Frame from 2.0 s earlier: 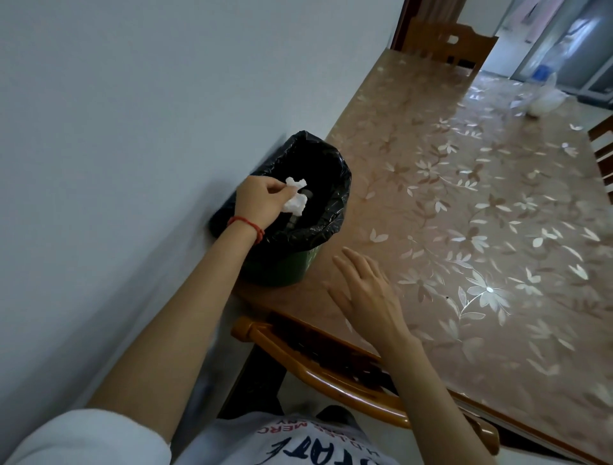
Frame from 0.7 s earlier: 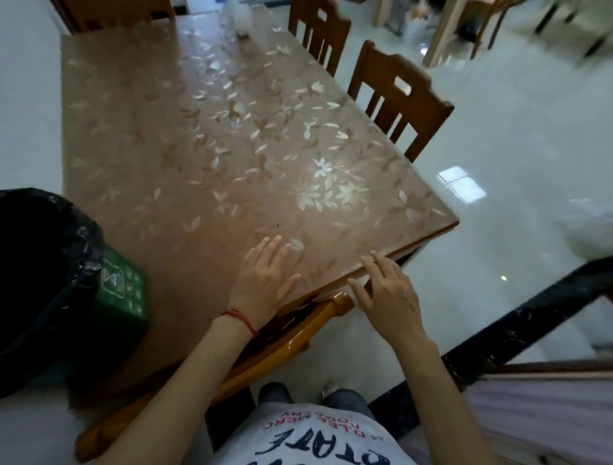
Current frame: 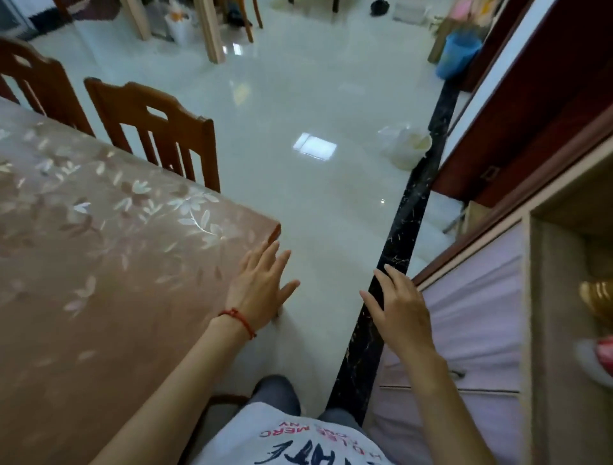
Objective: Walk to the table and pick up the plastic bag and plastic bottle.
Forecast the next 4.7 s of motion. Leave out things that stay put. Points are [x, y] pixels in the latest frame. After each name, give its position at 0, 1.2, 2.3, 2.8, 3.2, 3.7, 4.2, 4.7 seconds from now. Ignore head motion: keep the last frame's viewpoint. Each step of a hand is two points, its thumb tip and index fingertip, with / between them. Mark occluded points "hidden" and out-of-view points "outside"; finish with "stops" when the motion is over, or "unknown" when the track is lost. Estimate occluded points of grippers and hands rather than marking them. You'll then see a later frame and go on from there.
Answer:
left hand: [297, 277]/[287, 245] [352, 118]/[345, 106] [275, 86]/[258, 81] [199, 53]/[183, 51] [155, 38]/[140, 37] [99, 12]/[84, 13] outside outside
right hand: [364, 294]/[379, 274] [400, 125]/[408, 118] [305, 64]/[300, 56] [234, 42]/[231, 37] [186, 21]/[183, 18] outside outside outside

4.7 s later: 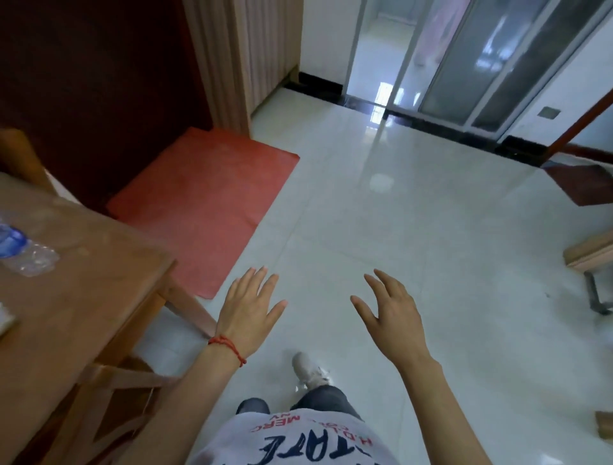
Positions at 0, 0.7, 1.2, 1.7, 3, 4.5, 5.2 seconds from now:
knotted white plastic bag: [5, 319] [5, 319] [5, 319] [5, 319] outside outside outside
clear plastic bottle with blue label: [21, 249] [21, 249] [21, 249] [21, 249] [21, 249] outside [53, 264]
left hand: [283, 298]/[274, 272] [209, 264]/[190, 280] [142, 323]/[98, 332] [25, 307]/outside outside outside outside
right hand: [354, 297]/[366, 276] [257, 236]/[251, 218] [188, 261]/[171, 245] [110, 253]/[103, 235] [57, 229]/[45, 218] outside outside

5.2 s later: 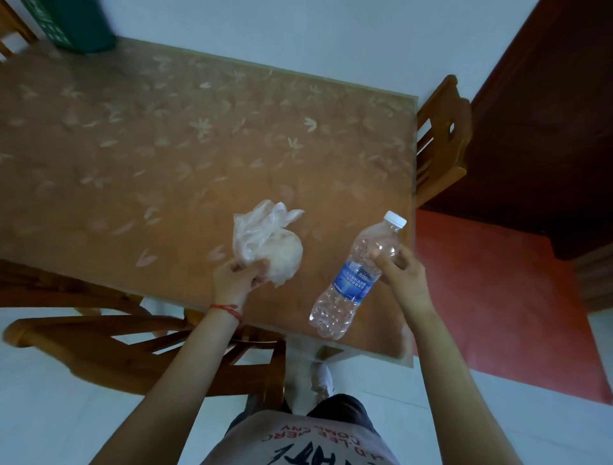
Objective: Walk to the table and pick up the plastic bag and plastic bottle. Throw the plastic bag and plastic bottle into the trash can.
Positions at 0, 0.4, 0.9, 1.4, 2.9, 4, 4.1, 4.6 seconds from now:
knotted white plastic bag: [269, 245] [259, 259] [247, 343] outside outside outside outside outside
clear plastic bottle with blue label: [356, 277] [364, 301] [381, 347] [289, 436] outside outside outside outside
left hand: [267, 262]/[260, 263] [258, 277]/[250, 272] [250, 365]/[241, 367] outside outside outside outside outside
right hand: [369, 250]/[372, 244] [376, 280]/[383, 271] [409, 333]/[405, 313] [291, 437]/[281, 418] outside outside outside outside

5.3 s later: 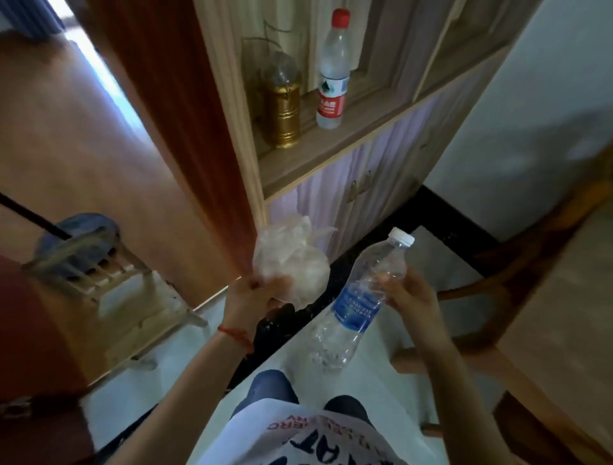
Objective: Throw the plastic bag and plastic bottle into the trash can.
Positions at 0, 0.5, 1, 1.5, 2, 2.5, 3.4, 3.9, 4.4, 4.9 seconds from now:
knotted white plastic bag: [292, 261] [366, 246] [422, 223] [506, 161] [541, 110] [567, 81] outside outside outside outside
clear plastic bottle with blue label: [359, 302] [404, 319] [455, 292] [551, 213] [572, 151] [594, 108] outside outside outside outside
left hand: [287, 280]/[284, 282] [351, 259]/[348, 258] [407, 234]/[408, 230] [492, 171]/[495, 164] [527, 119]/[530, 113] [554, 88]/[557, 83] outside outside outside outside
right hand: [378, 274]/[375, 269] [442, 303]/[442, 293] [499, 279]/[495, 274] [593, 191]/[587, 192] [612, 131]/[607, 135] outside outside outside outside outside

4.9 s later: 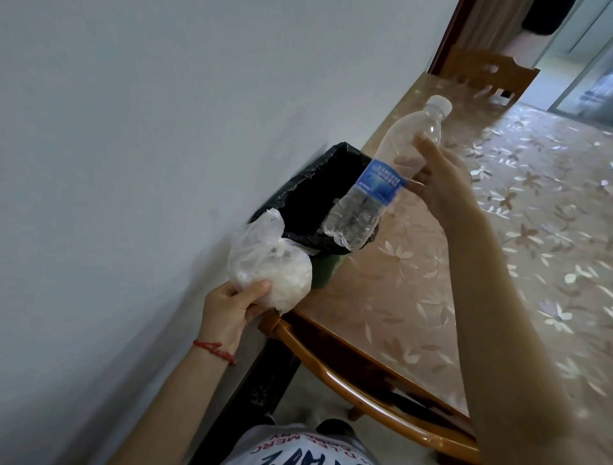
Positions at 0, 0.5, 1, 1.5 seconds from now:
knotted white plastic bag: [271, 265] [276, 263] [283, 255] [318, 181]
clear plastic bottle with blue label: [385, 175] [345, 184] [326, 211] [326, 211]
left hand: [269, 284]/[262, 279] [274, 282]/[267, 277] [278, 276]/[275, 265] [310, 199]/[309, 204]
right hand: [412, 134]/[404, 144] [362, 148]/[365, 162] [344, 247]/[363, 220] [347, 294]/[363, 263]

